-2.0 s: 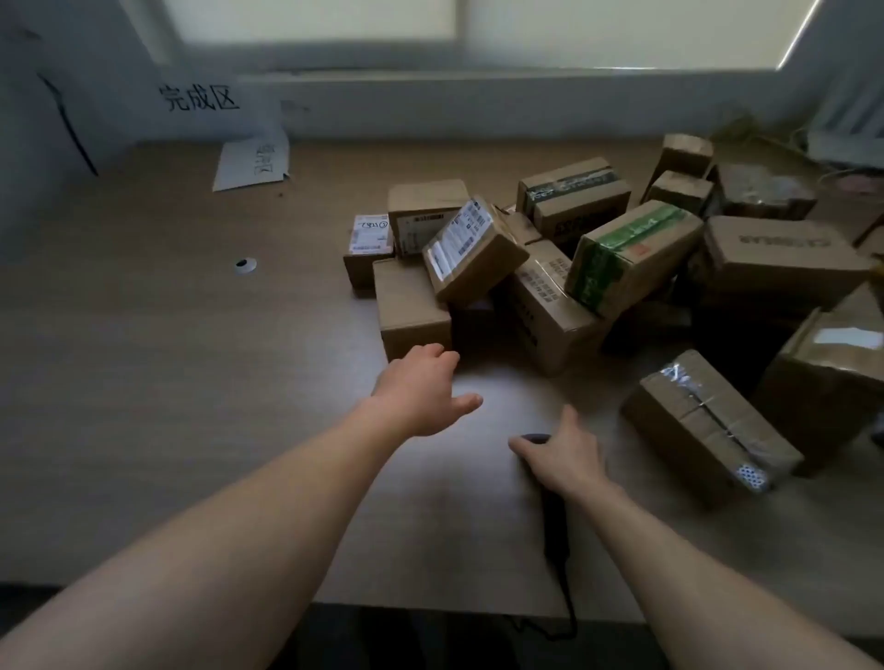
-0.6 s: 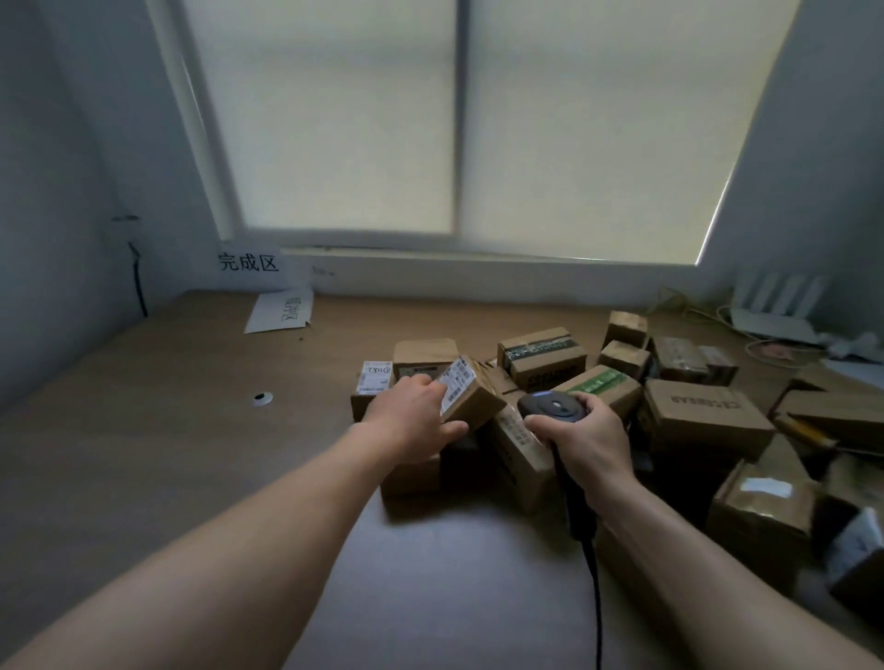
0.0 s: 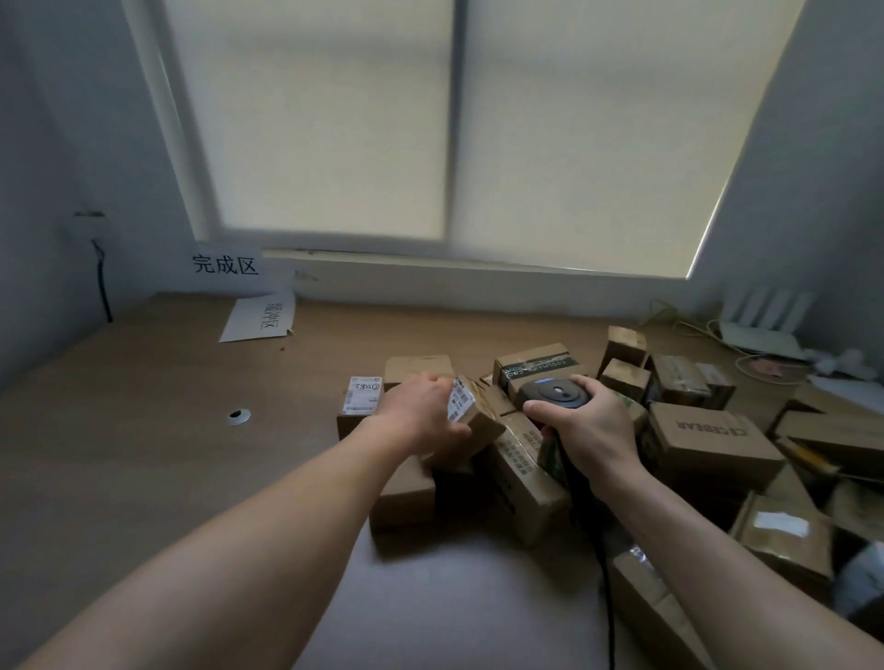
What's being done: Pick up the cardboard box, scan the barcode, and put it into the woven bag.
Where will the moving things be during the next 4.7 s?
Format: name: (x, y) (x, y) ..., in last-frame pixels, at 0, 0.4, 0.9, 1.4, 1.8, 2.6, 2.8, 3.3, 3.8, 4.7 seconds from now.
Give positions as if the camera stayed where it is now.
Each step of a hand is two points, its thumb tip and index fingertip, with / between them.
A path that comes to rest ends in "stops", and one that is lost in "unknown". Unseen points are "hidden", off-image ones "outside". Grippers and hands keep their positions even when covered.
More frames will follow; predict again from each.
black handheld barcode scanner: (570, 456) (558, 440) (558, 442) (555, 452) (511, 514) (466, 552) (467, 556) (457, 554) (332, 501) outside
taped cardboard box with white label: (467, 419) (464, 421) (468, 427) (433, 442) (385, 536) (372, 606) (374, 614) (352, 581) (257, 423) (47, 422)
left hand: (470, 425)/(457, 384) (475, 423)/(474, 378) (483, 426)/(479, 398) (466, 414)/(432, 396) (380, 487)/(343, 489) (363, 578)/(336, 552) (375, 594)/(370, 560) (344, 582)/(345, 530) (226, 434)/(215, 391) outside
right hand: (519, 407)/(550, 384) (517, 393)/(558, 371) (525, 398)/(569, 379) (507, 403)/(552, 379) (460, 470)/(493, 434) (415, 509)/(465, 468) (413, 511)/(467, 472) (404, 521)/(456, 466) (285, 450)/(315, 409) outside/(142, 529)

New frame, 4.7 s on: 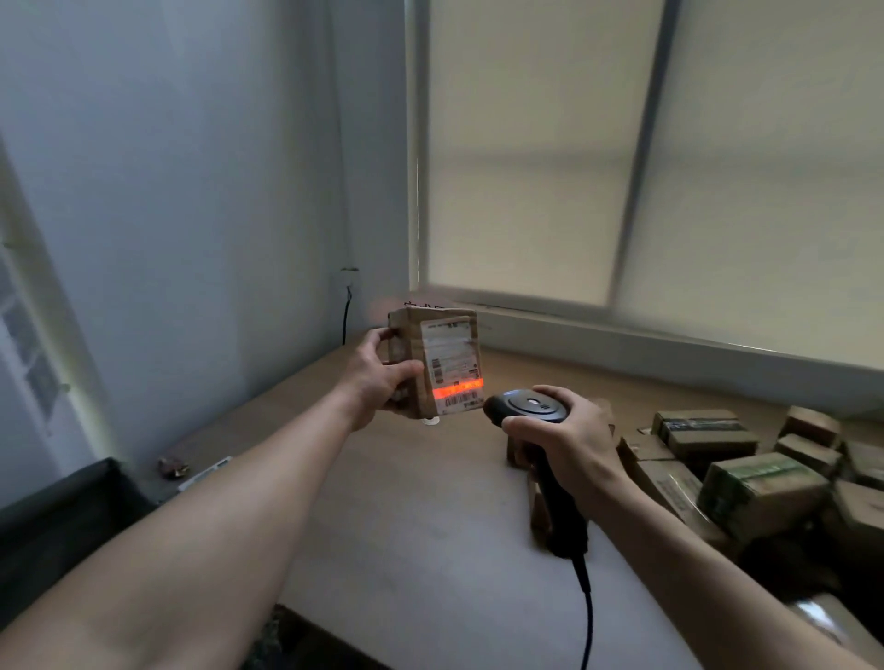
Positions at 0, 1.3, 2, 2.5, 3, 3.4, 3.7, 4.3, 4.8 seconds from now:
black handheld barcode scanner: (544, 470) (303, 438) (267, 445) (243, 449) (215, 454) (192, 459) (148, 487) (93, 539) (188, 522)
taped cardboard box with white label: (437, 362) (211, 341) (131, 353) (112, 364) (84, 374) (56, 419) (19, 504) outside outside
left hand: (420, 365)/(403, 334) (235, 347)/(225, 319) (170, 361)/(155, 334) (149, 374)/(135, 348) (123, 384)/(108, 361) (93, 427)/(81, 397) (40, 516)/(29, 477) outside (61, 557)/(57, 532)
right hand: (494, 432)/(519, 393) (267, 403)/(295, 370) (215, 417)/(256, 380) (202, 421)/(223, 386) (170, 431)/(196, 398) (148, 438)/(182, 389) (108, 467)/(132, 424) (69, 525)/(50, 503) (141, 503)/(178, 458)

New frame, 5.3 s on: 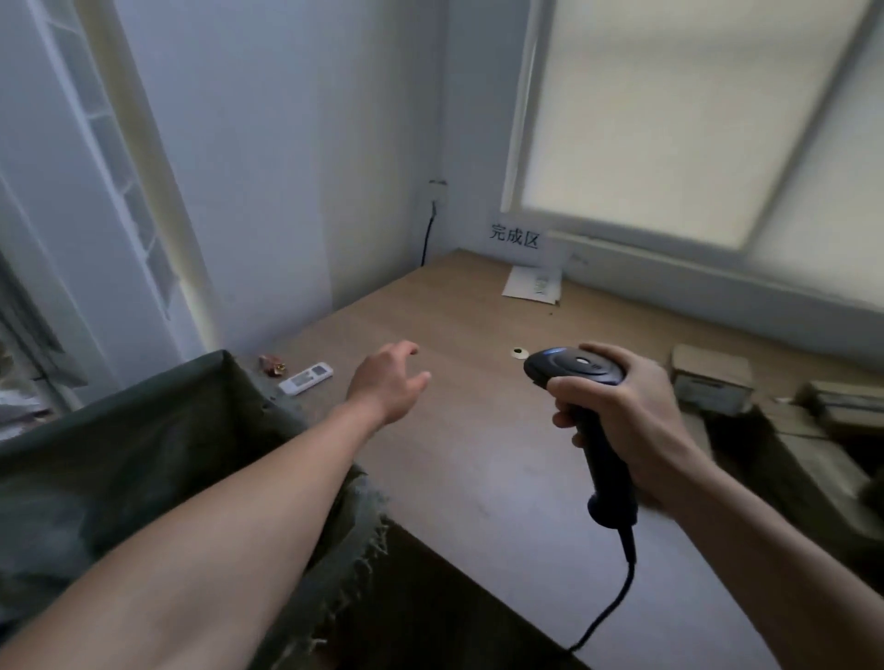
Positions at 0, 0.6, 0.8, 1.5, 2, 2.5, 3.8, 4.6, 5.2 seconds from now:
black handheld barcode scanner: (593, 434) (876, 464) (863, 441) (833, 437) (787, 436) (797, 443) (710, 432) (405, 365) (316, 364)
oblong plain cardboard box: (695, 435) (695, 435) (695, 435) (672, 439) (623, 424) (626, 424) (524, 330) (345, 290) (270, 298)
left hand: (428, 373)/(412, 351) (662, 394)/(640, 371) (703, 411)/(672, 391) (708, 465)/(687, 419) (612, 416)/(621, 402) (619, 430)/(614, 395) (509, 373)/(477, 295) (326, 329)/(313, 265) (251, 334)/(229, 276)
right hand: (542, 391)/(564, 346) (823, 402)/(841, 382) (812, 388)/(848, 370) (803, 401)/(831, 386) (756, 391)/(783, 381) (765, 393)/(793, 381) (672, 366)/(683, 322) (359, 316)/(393, 278) (277, 329)/(291, 299)

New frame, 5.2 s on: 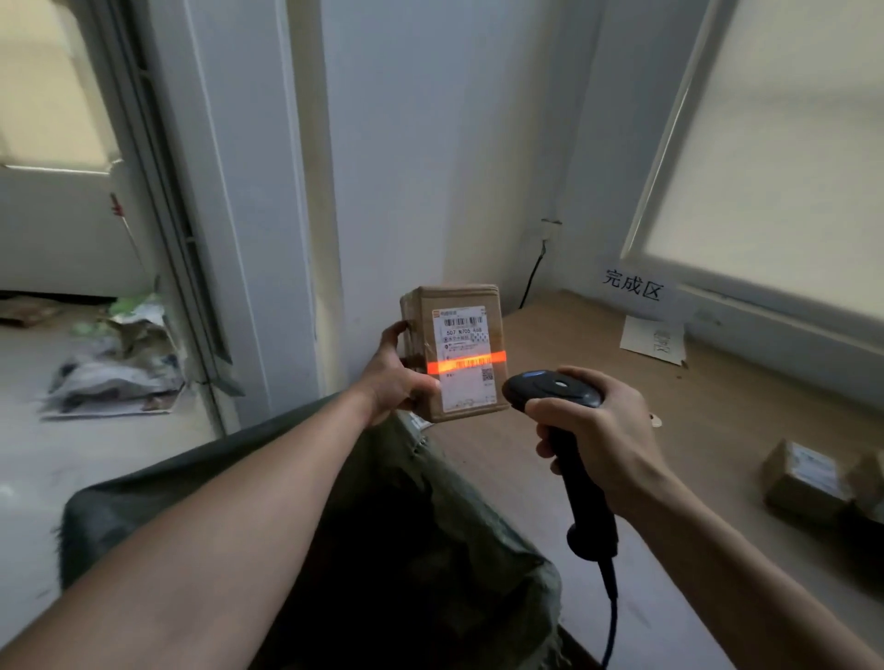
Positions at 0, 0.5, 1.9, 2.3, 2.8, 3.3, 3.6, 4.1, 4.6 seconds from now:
black handheld barcode scanner: (572, 461) (522, 466) (629, 529) outside outside outside outside outside outside
oblong plain cardboard box: (454, 352) (403, 385) hidden hidden hidden hidden hidden hidden hidden
cardboard box with wrinkled label: (869, 486) (869, 486) (869, 486) (869, 486) (869, 486) (869, 486) (869, 486) outside outside
left hand: (440, 391)/(417, 326) (387, 419)/(363, 359) (455, 462)/(444, 434) (708, 491)/(680, 454) outside/(864, 480) (852, 473)/(819, 453) (869, 468)/(862, 442) outside outside
right hand: (526, 413)/(538, 379) (477, 424)/(493, 390) (589, 485)/(591, 439) outside outside outside outside outside outside

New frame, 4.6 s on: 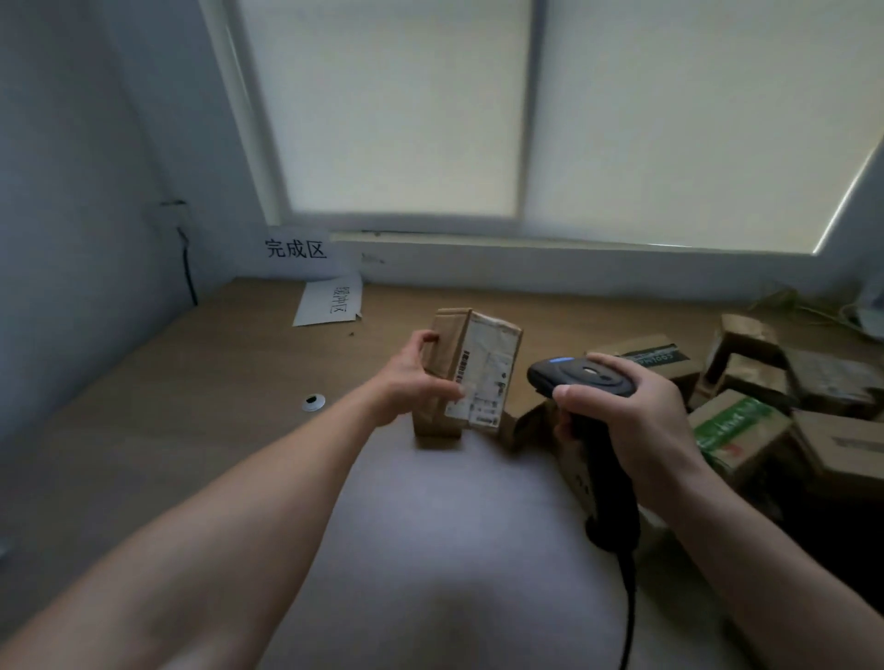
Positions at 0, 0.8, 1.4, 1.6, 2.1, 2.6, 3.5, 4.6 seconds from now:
black handheld barcode scanner: (599, 450) outside outside outside outside outside outside outside
cardboard box with wrinkled label: (472, 370) (225, 422) outside (142, 533) (333, 641) (355, 661) (434, 612) outside
left hand: (459, 398)/(441, 338) (167, 525)/(147, 404) outside (44, 598)/(64, 507) outside/(289, 621) outside/(325, 639) outside/(426, 582) outside/(505, 646)
right hand: (544, 401)/(576, 356) outside/(313, 569) outside outside/(63, 620) outside/(401, 629) outside/(478, 611) outside/(543, 638) outside/(662, 650)

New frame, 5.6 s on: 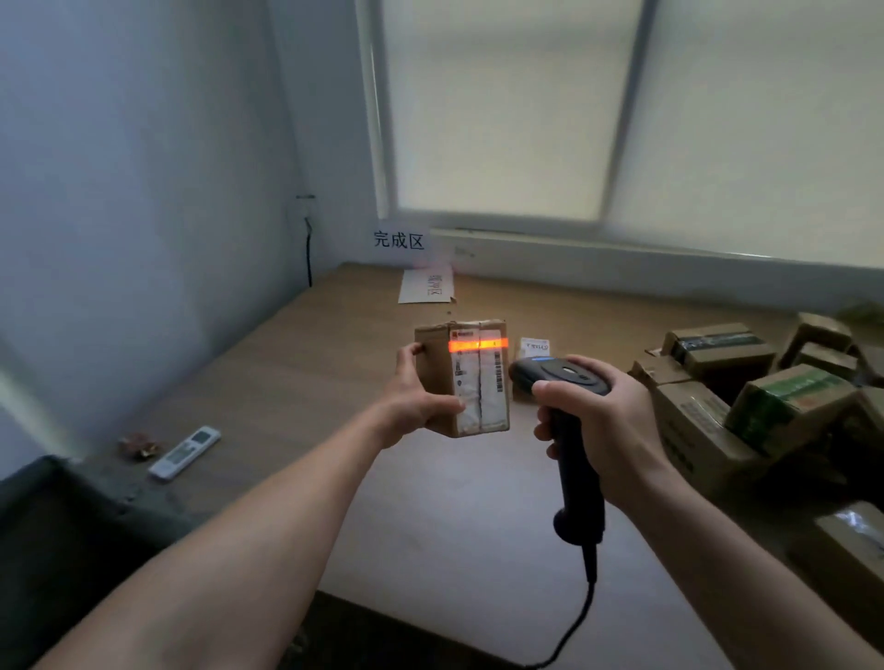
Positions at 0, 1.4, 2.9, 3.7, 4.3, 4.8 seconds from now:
black handheld barcode scanner: (570, 446) (149, 498) (628, 432) (643, 353) (627, 356) (644, 380)
cardboard box with wrinkled label: (464, 377) (23, 501) hidden hidden hidden hidden
small cardboard box with handwritten label: (533, 352) (533, 352) (533, 352) (533, 352) (534, 357) (536, 417)
left hand: (463, 408)/(428, 345) (13, 545)/outside (433, 383)/(421, 364) (541, 351)/(523, 345) (557, 365)/(518, 349) (543, 438)/(516, 401)
right hand: (533, 392)/(551, 362) (54, 478)/(131, 403) (577, 384)/(596, 345) (621, 321)/(635, 307) (607, 330)/(621, 323) (621, 348)/(637, 335)

